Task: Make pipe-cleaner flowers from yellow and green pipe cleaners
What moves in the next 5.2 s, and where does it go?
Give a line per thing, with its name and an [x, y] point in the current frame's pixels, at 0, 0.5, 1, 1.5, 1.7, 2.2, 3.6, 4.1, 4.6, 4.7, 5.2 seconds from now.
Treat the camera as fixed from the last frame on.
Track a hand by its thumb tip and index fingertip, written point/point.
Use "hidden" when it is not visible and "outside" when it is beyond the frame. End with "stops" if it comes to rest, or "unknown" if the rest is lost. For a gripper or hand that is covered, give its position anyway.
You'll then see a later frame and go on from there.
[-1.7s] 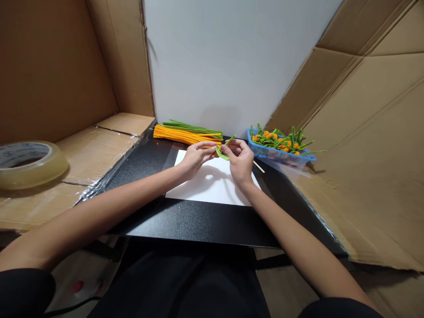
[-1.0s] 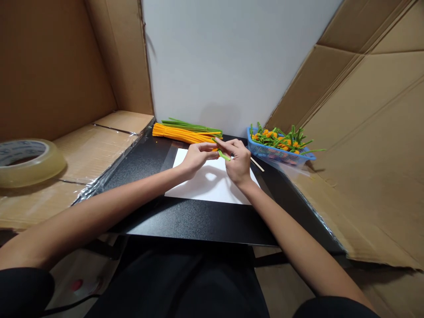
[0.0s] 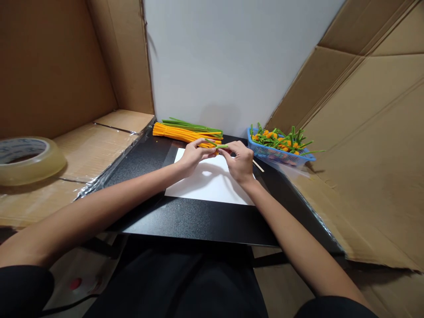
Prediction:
yellow pipe-cleaner flower with green stem: [218, 148] [215, 147] [211, 145] [211, 145] [215, 144] [217, 142] [214, 154] [213, 154] [213, 150] [213, 150] [216, 144]
left hand: [217, 150]/[214, 143] [219, 151]/[215, 145] [220, 146]/[212, 148] [221, 149]/[212, 148] [219, 146]/[214, 145] [218, 147]/[213, 148] [222, 146]/[215, 146] [222, 151]/[214, 150] [220, 145]/[213, 146] [220, 145]/[213, 145] [216, 155]/[218, 157]

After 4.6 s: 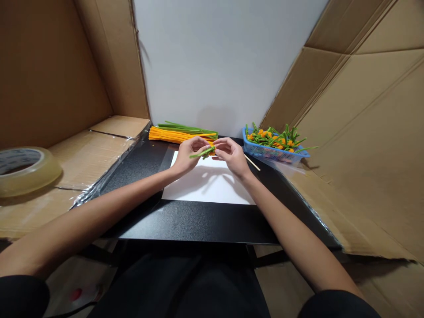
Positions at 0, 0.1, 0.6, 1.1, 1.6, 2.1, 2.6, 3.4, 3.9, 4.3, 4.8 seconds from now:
left hand: [215, 146]/[208, 147] [214, 147]/[208, 147] [212, 156]/[214, 158] [211, 156]/[215, 159] [210, 159]/[208, 158] [209, 157]/[206, 156] [216, 152]/[209, 155] [213, 156]/[210, 157] [212, 158]/[208, 161] [205, 153]/[209, 157] [210, 151]/[210, 153]
right hand: [212, 149]/[214, 145] [211, 150]/[211, 145] [214, 148]/[216, 146] [212, 152]/[213, 150] [209, 152]/[212, 152] [208, 153]/[210, 153] [213, 148]/[214, 149] [214, 151]/[212, 153] [212, 152]/[210, 156] [209, 150]/[212, 156] [212, 148]/[214, 152]

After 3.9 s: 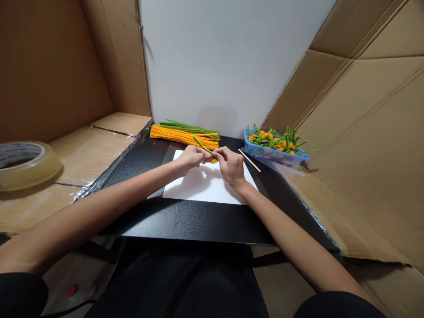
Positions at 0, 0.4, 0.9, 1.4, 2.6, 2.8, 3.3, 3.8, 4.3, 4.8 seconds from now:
yellow pipe-cleaner flower with green stem: [210, 153] [212, 156] [215, 149] [216, 146] [213, 151] [221, 147] [224, 148] [215, 146] [218, 146] [219, 147]
left hand: [213, 158]/[209, 161] [207, 152]/[210, 157] [212, 150]/[212, 153] [212, 149]/[214, 152] [215, 155]/[213, 149] [222, 151]/[217, 145] [227, 158]/[224, 152] [217, 151]/[218, 146] [221, 152]/[221, 148] [223, 154]/[220, 147]
right hand: [214, 152]/[212, 156] [211, 150]/[213, 155] [214, 148]/[216, 152] [216, 145]/[218, 148] [210, 155]/[215, 158] [217, 145]/[222, 152] [222, 145]/[226, 154] [216, 149]/[216, 147] [216, 149]/[218, 148] [216, 151]/[217, 151]

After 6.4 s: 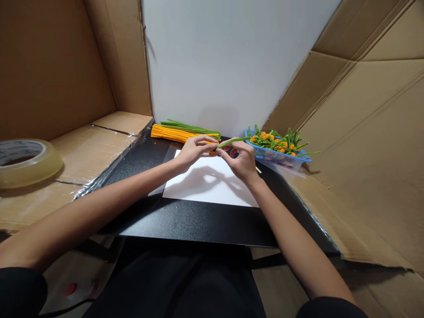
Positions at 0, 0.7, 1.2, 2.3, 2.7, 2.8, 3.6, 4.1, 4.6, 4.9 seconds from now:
yellow pipe-cleaner flower with green stem: [219, 146] [216, 155] [218, 147] [218, 149] [219, 148] [219, 148] [218, 153] [219, 150] [219, 150] [214, 153]
left hand: [219, 145]/[217, 144] [218, 157]/[216, 158] [216, 146]/[212, 144] [212, 150]/[215, 147] [217, 149]/[214, 144] [217, 148]/[214, 143] [217, 149]/[214, 144] [221, 148]/[212, 147] [219, 145]/[215, 144] [220, 151]/[218, 146]
right hand: [217, 149]/[217, 149] [217, 153]/[213, 157] [216, 147]/[217, 149] [214, 150]/[212, 150] [216, 148]/[212, 148] [216, 149]/[213, 147] [217, 148]/[219, 152] [221, 144]/[222, 147] [217, 147]/[217, 145] [218, 147]/[219, 148]

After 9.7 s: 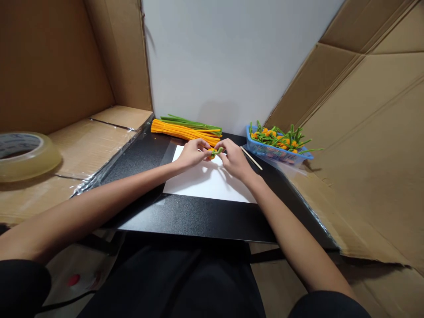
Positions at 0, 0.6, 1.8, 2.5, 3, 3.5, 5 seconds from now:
yellow pipe-cleaner flower with green stem: [215, 152] [218, 147] [216, 145] [216, 149] [216, 146] [214, 146] [221, 142]
left hand: [214, 154]/[209, 149] [217, 152]/[211, 146] [215, 146]/[213, 143] [218, 148]/[215, 147] [217, 146]/[214, 145] [217, 145]/[211, 143] [178, 138]/[184, 135]
right hand: [216, 153]/[214, 152] [215, 143]/[217, 149] [214, 147]/[214, 147] [213, 147]/[214, 150] [213, 147]/[217, 148] [214, 149]/[216, 152] [230, 142]/[226, 135]

